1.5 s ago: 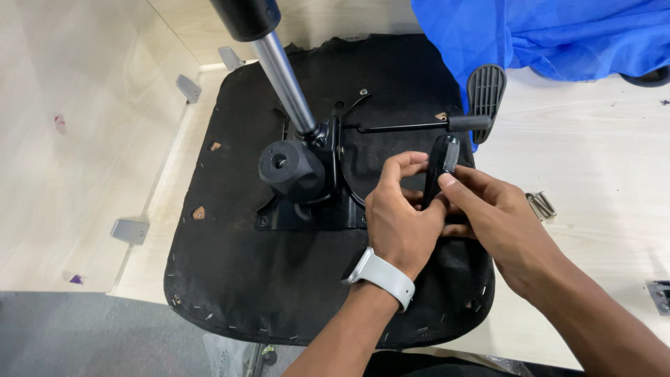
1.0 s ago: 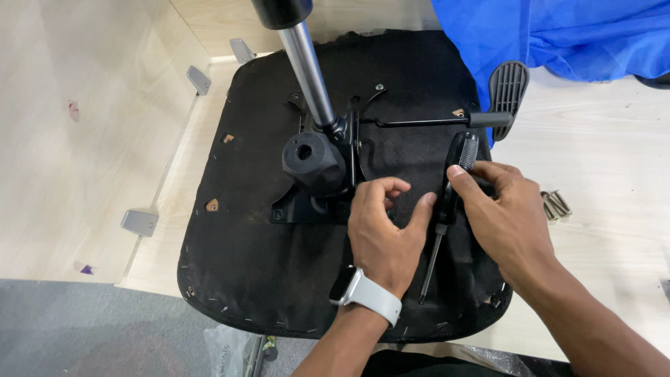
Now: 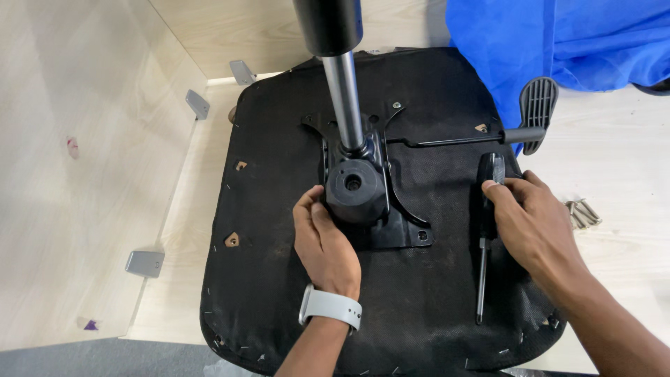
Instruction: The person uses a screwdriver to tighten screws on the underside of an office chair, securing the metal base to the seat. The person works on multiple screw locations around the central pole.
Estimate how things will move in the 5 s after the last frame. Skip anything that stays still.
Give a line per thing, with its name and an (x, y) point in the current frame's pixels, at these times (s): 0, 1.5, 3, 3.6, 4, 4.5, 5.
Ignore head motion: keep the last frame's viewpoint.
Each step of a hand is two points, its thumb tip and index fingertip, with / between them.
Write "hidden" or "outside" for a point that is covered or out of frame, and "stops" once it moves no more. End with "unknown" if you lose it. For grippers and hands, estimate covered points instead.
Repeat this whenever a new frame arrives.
black-handled screwdriver: (487, 227) (486, 229) (480, 246) (478, 134) (450, 70) (411, 58) (403, 68)
black office chair seat with metal base and pole: (366, 209) (366, 212) (357, 223) stops
left hand: (317, 207)/(327, 190) (346, 171)/(324, 160) (349, 181)/(324, 176) (330, 152)/(322, 167) (321, 123)/(323, 122) (373, 128)/(373, 110) (386, 129)/(390, 111)
right hand: (488, 188)/(499, 197) (494, 192)/(496, 198) (492, 213)/(509, 211) (490, 120)/(491, 101) (470, 30)/(470, 25) (436, 33)/(429, 26) (414, 43)/(414, 32)

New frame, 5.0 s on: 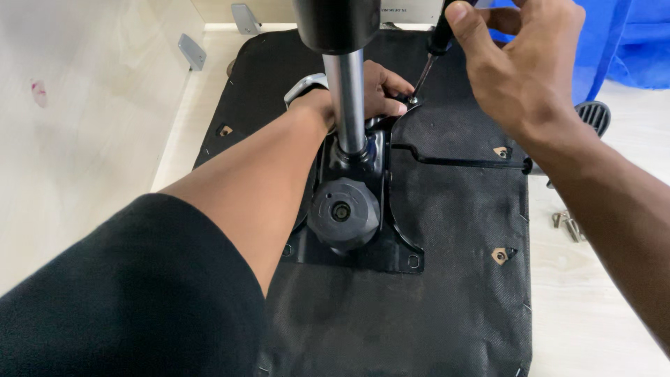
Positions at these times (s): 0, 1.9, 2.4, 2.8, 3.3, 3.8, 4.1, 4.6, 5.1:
black-handled screwdriver: (440, 42) hidden hidden hidden (423, 37) (428, 30) (426, 32) (435, 31) (440, 22)

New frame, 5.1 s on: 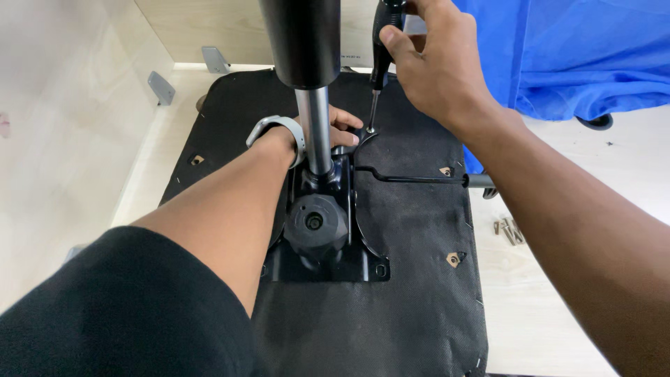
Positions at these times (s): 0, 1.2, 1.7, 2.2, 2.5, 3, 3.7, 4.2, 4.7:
black-handled screwdriver: (380, 67) (388, 68) (392, 71) stops
silver screw: (371, 130) (383, 128) (393, 130) stops
left hand: (358, 144)/(361, 124) (341, 142)/(348, 124) (343, 140)/(346, 122) (341, 142)/(342, 124) (340, 143)/(343, 125) (340, 148)/(341, 127) (334, 152)/(333, 124) stops
right hand: (386, 30)/outside (379, 34)/(382, 2) (380, 39)/(382, 10) (391, 27)/outside (379, 34)/(387, 12) (380, 33)/(379, 12) (383, 37)/(388, 11) (386, 44)/(392, 10) (377, 37)/(385, 7)

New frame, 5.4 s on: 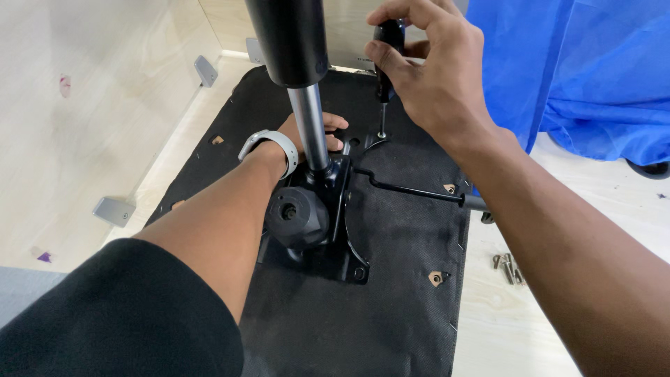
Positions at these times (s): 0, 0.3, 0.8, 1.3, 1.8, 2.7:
left hand: (337, 150)/(344, 126) (339, 150)/(346, 124) (338, 150)/(346, 127) (340, 150)/(346, 128) (344, 157)/(349, 130) (358, 156)/(365, 123)
right hand: (371, 46)/(377, 20) (376, 38)/(369, 9) (372, 40)/(376, 15) (387, 34)/outside (373, 42)/(374, 14) (377, 43)/(381, 14)

